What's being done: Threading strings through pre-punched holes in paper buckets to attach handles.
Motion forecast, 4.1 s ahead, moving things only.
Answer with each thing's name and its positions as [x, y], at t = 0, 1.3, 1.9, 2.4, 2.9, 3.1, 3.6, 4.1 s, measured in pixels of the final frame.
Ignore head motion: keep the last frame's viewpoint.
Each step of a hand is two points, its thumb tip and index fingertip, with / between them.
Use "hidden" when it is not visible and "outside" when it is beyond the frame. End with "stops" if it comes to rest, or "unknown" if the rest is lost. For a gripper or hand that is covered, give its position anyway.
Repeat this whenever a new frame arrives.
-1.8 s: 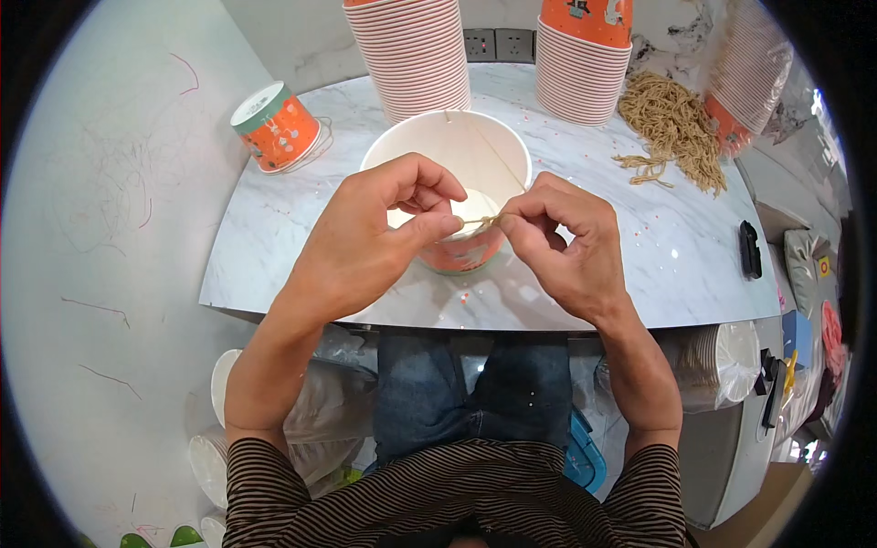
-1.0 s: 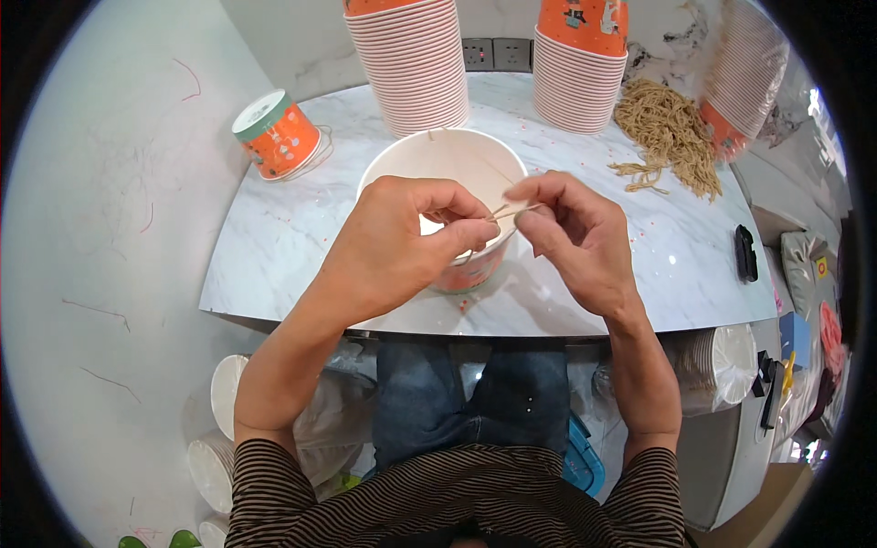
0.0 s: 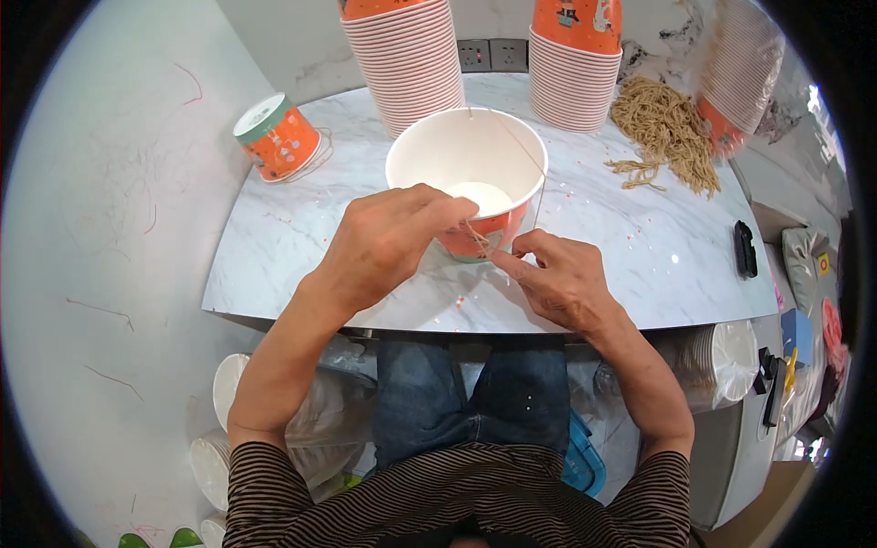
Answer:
orange paper bucket with green band: [467, 182] [392, 162] [260, 94] [277, 126] [277, 132] [274, 133] [286, 128] [290, 124]
tan twine string: [539, 205] hidden hidden [314, 159] [314, 159] [314, 159] [316, 173] [322, 170]
short stack of orange paper buckets with string handles: [279, 138] [279, 138] [279, 138] [279, 138] [279, 138] [279, 138] [301, 169] [305, 165]
left hand: [445, 220]/[462, 204] [284, 174]/[293, 170] [292, 206]/[278, 182] [293, 208]/[286, 182] [293, 207]/[288, 184] [293, 208]/[290, 186] [277, 172]/[272, 160] [292, 173]/[276, 165]
right hand: [521, 275]/[492, 253] [454, 124]/[456, 105] [281, 39]/[286, 44] [287, 79]/[293, 83] [287, 89]/[293, 94] [286, 88]/[293, 91] [294, 80]/[303, 84] [303, 81]/[310, 86]

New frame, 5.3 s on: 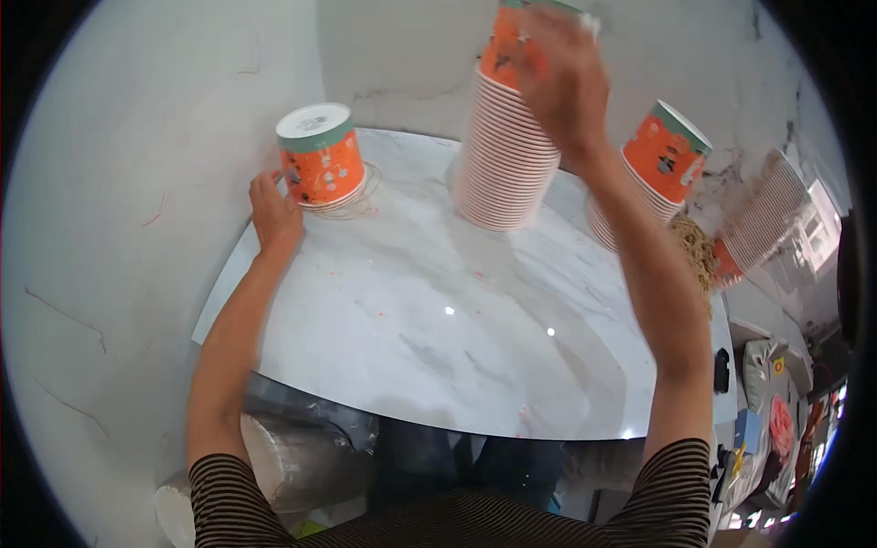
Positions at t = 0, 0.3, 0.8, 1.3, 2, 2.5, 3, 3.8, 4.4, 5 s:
orange paper bucket with green band: [521, 48] [538, 51] [542, 45] outside [635, 217] [704, 236] [599, 237] stops
orange paper bucket with green band: hidden hidden hidden hidden [579, 214] [491, 212] [556, 297] stops
tan twine string: hidden hidden hidden hidden hidden hidden hidden [674, 315] [669, 337] [635, 369]
left hand: [284, 197]/[276, 173] [471, 144]/[495, 118] [516, 121]/[534, 105] [521, 124]/[528, 102] [589, 236]/[587, 249] [440, 254]/[445, 261] [505, 320]/[533, 315] [641, 358]/[637, 350] [674, 321]/[668, 337] [593, 413]/[582, 417]
right hand: [512, 45]/[519, 21] outside/[548, 0] outside/[553, 0] unknown

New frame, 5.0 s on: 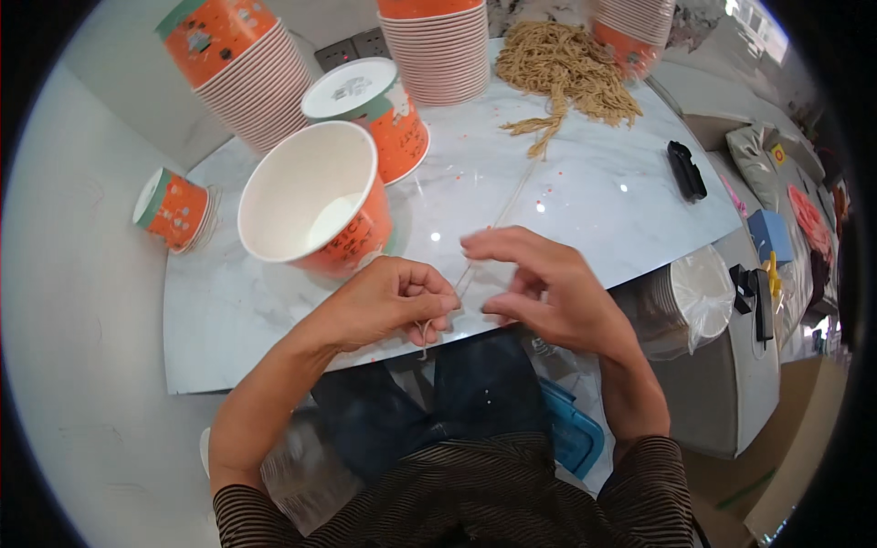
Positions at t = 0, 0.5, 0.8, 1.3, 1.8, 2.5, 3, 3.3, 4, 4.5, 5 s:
orange paper bucket with green band: [315, 199] [315, 199] [315, 199] [315, 199] [299, 242] [309, 242] [314, 238] [314, 230] stops
tan twine string: [496, 223] [460, 270] [463, 260] [474, 253] [484, 232] [485, 217] [349, 226] [489, 218] [476, 231] stops
left hand: [453, 303]/[453, 311] [390, 324]/[391, 331] [380, 339]/[375, 351] [288, 295]/[280, 267] [293, 263]/[292, 248] [313, 295]/[298, 278] [315, 285]/[311, 261] [333, 274]/[331, 236] [347, 272]/[336, 219] [349, 271]/[339, 221] [349, 275]/[351, 226]
right hand: [495, 309]/[476, 275] [446, 305]/[431, 272] [391, 341]/[390, 334] [414, 312]/[418, 318] [409, 279]/[409, 280] [362, 257]/[362, 255] [363, 236]/[356, 232] [385, 253]/[385, 242] [389, 266]/[384, 257] [383, 265]/[381, 261] [380, 255]/[375, 248]

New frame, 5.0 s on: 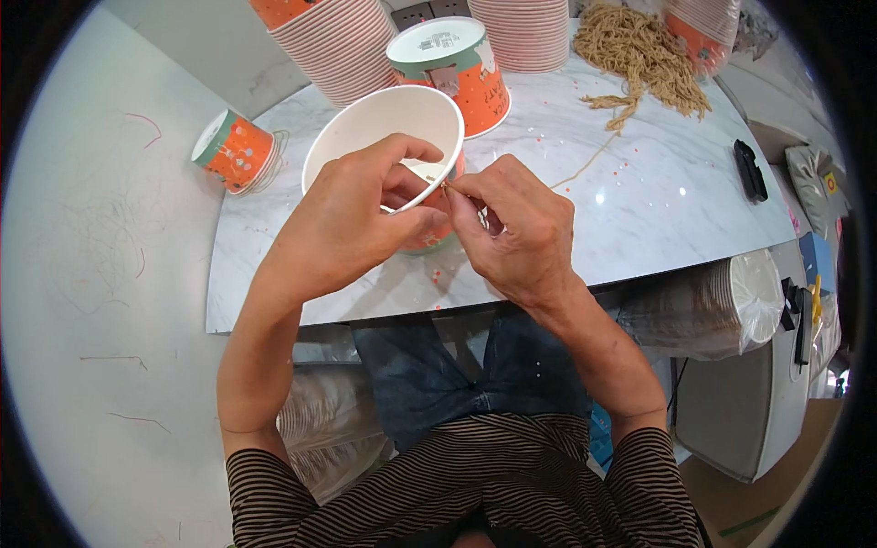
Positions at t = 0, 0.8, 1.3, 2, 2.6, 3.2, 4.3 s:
orange paper bucket with green band: [393, 163] [383, 189] [351, 189] [348, 187] [357, 187] [367, 194] [344, 213]
tan twine string: [562, 182] [561, 196] [456, 209] [469, 180] [466, 177] [445, 162] [445, 202]
left hand: [430, 211]/[436, 164] [387, 157]/[393, 168] [454, 156]/[446, 150] [449, 175]/[424, 174] [432, 176]/[432, 170] [429, 169]/[419, 187] [423, 213]/[427, 194]
right hand: [462, 197]/[459, 188] [449, 219]/[448, 208] [463, 222]/[458, 220] [516, 185]/[485, 181] [521, 196]/[483, 201] [438, 217]/[432, 194] [456, 213]/[446, 217]

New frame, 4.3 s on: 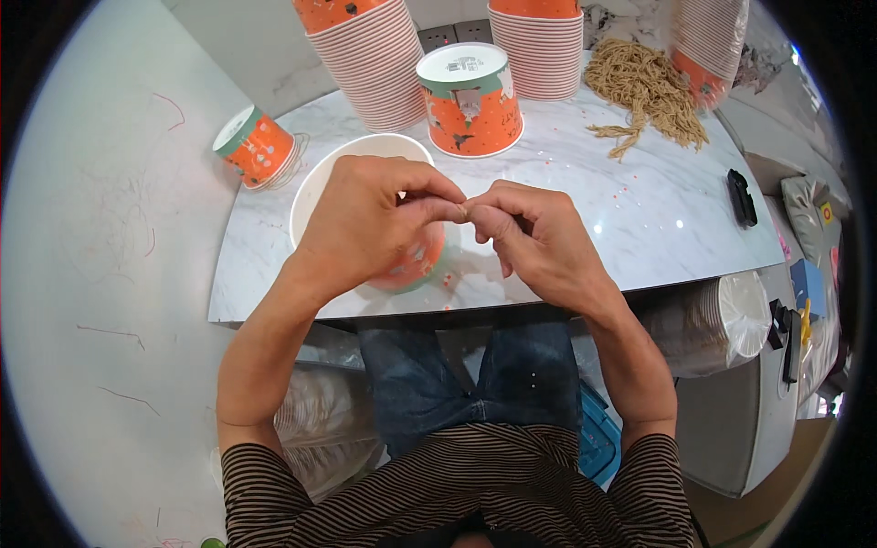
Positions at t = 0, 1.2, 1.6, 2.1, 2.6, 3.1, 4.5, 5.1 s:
orange paper bucket with green band: [370, 210] [386, 216] [393, 208] [393, 214] [389, 213] stops
tan twine string: [465, 208] [442, 207] [443, 205] [443, 211] [440, 218] [442, 219] [448, 223] [454, 248]
left hand: [445, 215]/[449, 200] [429, 202]/[433, 203] [432, 205]/[438, 202] [431, 196]/[432, 193] [425, 197]/[426, 194] [425, 206]/[421, 214] [429, 195]/[434, 191] [401, 200]/[411, 186]
right hand: [475, 218]/[464, 223] [431, 224]/[429, 201] [437, 218]/[436, 213] [445, 217]/[449, 210] [444, 228]/[450, 221] [452, 220]/[456, 209] [469, 227]/[468, 220] [482, 248]/[483, 247]

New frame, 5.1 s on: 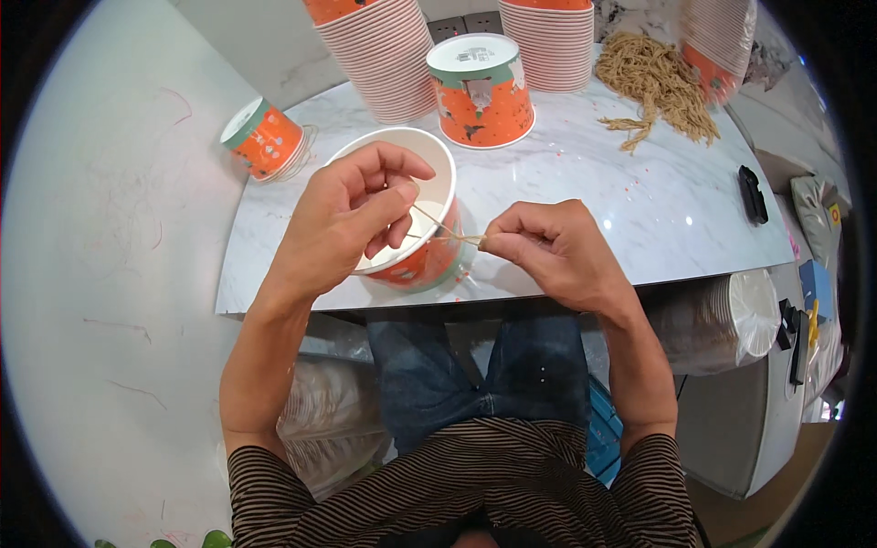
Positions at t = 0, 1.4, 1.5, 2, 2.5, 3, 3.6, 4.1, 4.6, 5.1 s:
orange paper bucket with green band: [392, 207] [356, 198] [356, 199] [351, 210] [364, 187] [396, 179] [396, 182] [378, 196] [369, 163] [369, 166]
tan twine string: [463, 238] [481, 230] [479, 228] [498, 224] [505, 214] [515, 154] [482, 80] [420, 139] [424, 147] [403, 148]
left hand: [409, 190]/[419, 176] [401, 229]/[416, 208] [408, 224]/[425, 190] [400, 233]/[411, 212] [352, 230]/[358, 208] [332, 219]/[347, 205] [417, 235]/[429, 188] [410, 273]/[405, 222] [435, 218]/[427, 158] [443, 200]/[447, 175]
right hand: [491, 239]/[492, 238] [532, 237]/[533, 241] [526, 235]/[528, 236] [553, 226]/[552, 233] [650, 205]/[637, 197] [651, 154]/[641, 85] outside [496, 135]/[497, 150] [470, 200]/[473, 203] [458, 199]/[457, 194]

